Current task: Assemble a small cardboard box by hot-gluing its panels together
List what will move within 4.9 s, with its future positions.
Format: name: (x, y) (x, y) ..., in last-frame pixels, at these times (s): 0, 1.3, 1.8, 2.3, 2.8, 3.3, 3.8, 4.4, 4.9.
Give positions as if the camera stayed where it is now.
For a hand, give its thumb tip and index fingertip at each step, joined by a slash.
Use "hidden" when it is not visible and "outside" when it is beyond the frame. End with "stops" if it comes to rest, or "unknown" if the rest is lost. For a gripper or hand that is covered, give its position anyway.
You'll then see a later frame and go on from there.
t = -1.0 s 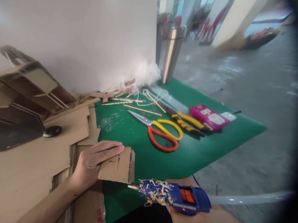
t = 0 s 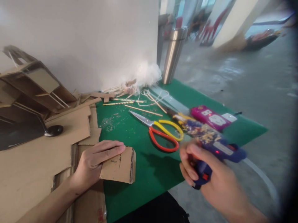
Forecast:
blue hot glue gun: (210, 144) (203, 77) (194, 85) stops
right hand: (187, 144)/(189, 158) (194, 82)/(202, 87) (186, 92)/(194, 94) (201, 93)/(209, 93) (135, 192)/(137, 184) (140, 185)/(147, 196) (124, 185)/(130, 150) (124, 184)/(128, 150) (124, 188)/(134, 144)

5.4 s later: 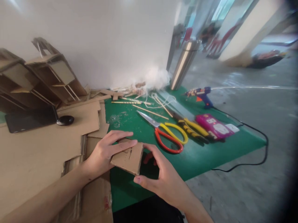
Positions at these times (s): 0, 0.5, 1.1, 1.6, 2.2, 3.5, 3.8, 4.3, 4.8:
small cardboard box: (128, 157) (137, 145) (132, 144) (132, 144) stops
left hand: (128, 151)/(139, 142) (119, 136)/(122, 122) (130, 165)/(130, 130) (128, 138)/(131, 136) (129, 142)/(130, 135) (126, 147)/(129, 139) (127, 149)/(130, 142) (128, 146)/(129, 138) (130, 144)/(130, 132)
right hand: (133, 176)/(138, 146) (133, 162)/(149, 145) (144, 155)/(146, 138) (136, 130)/(135, 125) (132, 134)/(132, 134) (134, 164)/(134, 135) stops

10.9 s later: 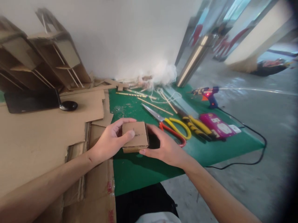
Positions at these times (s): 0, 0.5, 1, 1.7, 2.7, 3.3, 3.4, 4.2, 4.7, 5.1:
left hand: (135, 130)/(136, 122) (136, 130)/(136, 122) (135, 130)/(136, 123) (131, 122)/(133, 117) (133, 130)/(136, 124) (134, 130)/(136, 124) stops
right hand: (139, 152)/(138, 125) (138, 152)/(138, 125) (138, 151)/(138, 125) (139, 151)/(140, 122) (143, 152)/(144, 118) stops

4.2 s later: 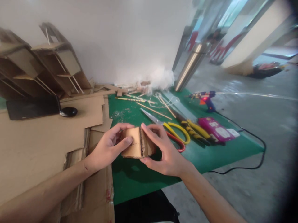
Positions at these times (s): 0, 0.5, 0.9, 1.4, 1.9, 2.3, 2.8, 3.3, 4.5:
small cardboard box: (137, 142) (137, 142) (137, 142) (138, 141) (136, 138) stops
left hand: (133, 136)/(134, 129) (134, 136)/(135, 130) (134, 136)/(135, 130) (132, 134)/(135, 127) (139, 160)/(137, 125) (138, 154)/(140, 127) (138, 152)/(141, 126) (137, 151)/(142, 131) (136, 150)/(144, 132)
right hand: (142, 159)/(141, 124) (142, 157)/(141, 123) (141, 158)/(141, 123) (141, 157)/(143, 122) (139, 153)/(143, 124) stops

